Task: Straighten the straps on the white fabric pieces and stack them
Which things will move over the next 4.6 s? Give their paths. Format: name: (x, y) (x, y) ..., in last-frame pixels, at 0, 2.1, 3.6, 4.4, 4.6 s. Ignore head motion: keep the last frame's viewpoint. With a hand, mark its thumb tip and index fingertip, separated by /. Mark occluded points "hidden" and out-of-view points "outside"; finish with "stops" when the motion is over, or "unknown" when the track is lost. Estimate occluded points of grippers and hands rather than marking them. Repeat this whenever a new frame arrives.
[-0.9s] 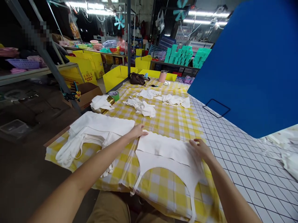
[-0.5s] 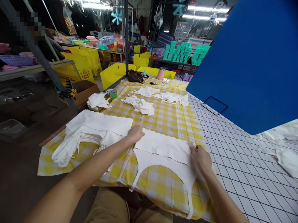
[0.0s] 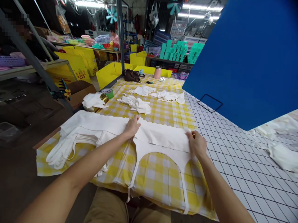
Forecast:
white strapped fabric top: (162, 140) (158, 143) (158, 141) (156, 138) (156, 138)
left hand: (139, 124)/(138, 120) (187, 170)/(178, 146) (176, 156)/(174, 159) (172, 148)/(173, 148) (172, 147)/(173, 147)
right hand: (188, 133)/(189, 135) outside (186, 163)/(184, 167) (176, 146)/(176, 148) (174, 145)/(173, 147)

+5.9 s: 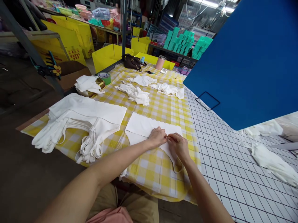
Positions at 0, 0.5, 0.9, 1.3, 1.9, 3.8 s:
white strapped fabric top: (152, 129) (152, 129) (155, 132) (155, 132) (155, 133) (154, 134)
left hand: (167, 139)/(166, 140) (166, 140)/(167, 140) (155, 148)/(163, 145) (154, 149)/(161, 144) (139, 152)/(144, 142) (127, 165)/(137, 150)
right hand: (168, 137)/(166, 139) (171, 140)/(170, 142) (174, 170)/(173, 164) (177, 184)/(177, 179) (166, 152)/(166, 143) (153, 220)/outside

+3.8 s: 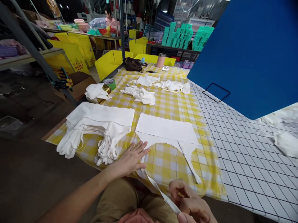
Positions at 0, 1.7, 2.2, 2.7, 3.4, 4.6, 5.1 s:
white strapped fabric top: (166, 133) (164, 132) (163, 131) (164, 131) (166, 130) (165, 129) (166, 126)
left hand: (143, 165)/(150, 150) (148, 151)/(149, 153) (146, 151)/(149, 144) (152, 150)/(152, 151) (157, 146)/(156, 155) (156, 150)/(156, 150) (161, 133)/(163, 135)
right hand: (179, 214)/outside (184, 145)/(186, 149) (195, 134)/(195, 145) (194, 135)/(199, 147) (157, 145)/(153, 145) (171, 133)/(166, 130) (163, 132)/(162, 133)

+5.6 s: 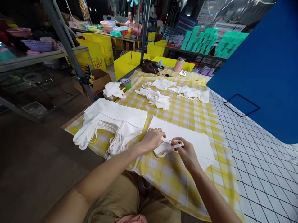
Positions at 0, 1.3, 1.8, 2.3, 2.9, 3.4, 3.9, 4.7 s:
white strapped fabric top: (180, 136) (182, 137) (183, 136) (181, 139) (179, 140) (180, 140) (177, 139) (175, 159)
left hand: (164, 141)/(166, 139) (165, 138)/(165, 137) (166, 137)/(165, 138) (161, 137)/(165, 139) (163, 141)/(164, 139) (161, 129)/(162, 125) (157, 123)/(156, 120) unknown
right hand: (172, 141)/(171, 143) (167, 137)/(165, 137) (174, 142)/(167, 140) (168, 152)/(165, 153) (153, 181)/(146, 174) (204, 148)/(203, 143) (204, 143)/(209, 143) (217, 186)/(213, 186)

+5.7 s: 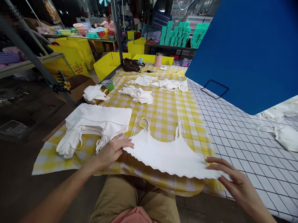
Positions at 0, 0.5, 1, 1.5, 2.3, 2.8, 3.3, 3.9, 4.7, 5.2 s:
white strapped fabric top: (167, 157) (168, 147) (163, 144) (163, 143) (163, 143) (163, 143) (163, 143) (163, 144) (166, 142) (169, 136)
left hand: (121, 149)/(134, 149) (138, 127)/(138, 132) (139, 126)/(141, 117) (170, 169)/(174, 157) (172, 169)/(177, 157) (159, 154)/(162, 145) (138, 129)/(131, 128) (137, 129)/(136, 124) (139, 124)/(140, 124) (140, 124)/(141, 117)
right hand: (215, 173)/(207, 170) (203, 141)/(204, 147) (194, 137)/(195, 133) (186, 166)/(177, 158) (186, 164)/(178, 157) (192, 165)/(183, 160) (192, 142)/(197, 142) (189, 139)/(196, 142) (191, 135)/(197, 142) (199, 129)/(199, 133)

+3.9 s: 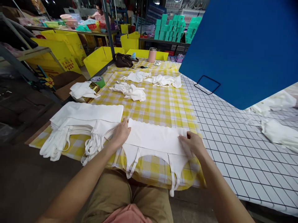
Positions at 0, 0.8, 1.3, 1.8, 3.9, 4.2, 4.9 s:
white strapped fabric top: (156, 141) (158, 140) (160, 134) (154, 135) (94, 68) (82, 89) (83, 87)
left hand: (129, 128)/(128, 122) (130, 122)/(132, 122) (131, 122)/(132, 114) (158, 154)/(160, 137) (76, 51)/(81, 46) (73, 82)/(74, 77) (79, 90)/(78, 87)
right hand: (180, 136)/(187, 138) (183, 131)/(189, 138) (190, 126)/(190, 129) unknown

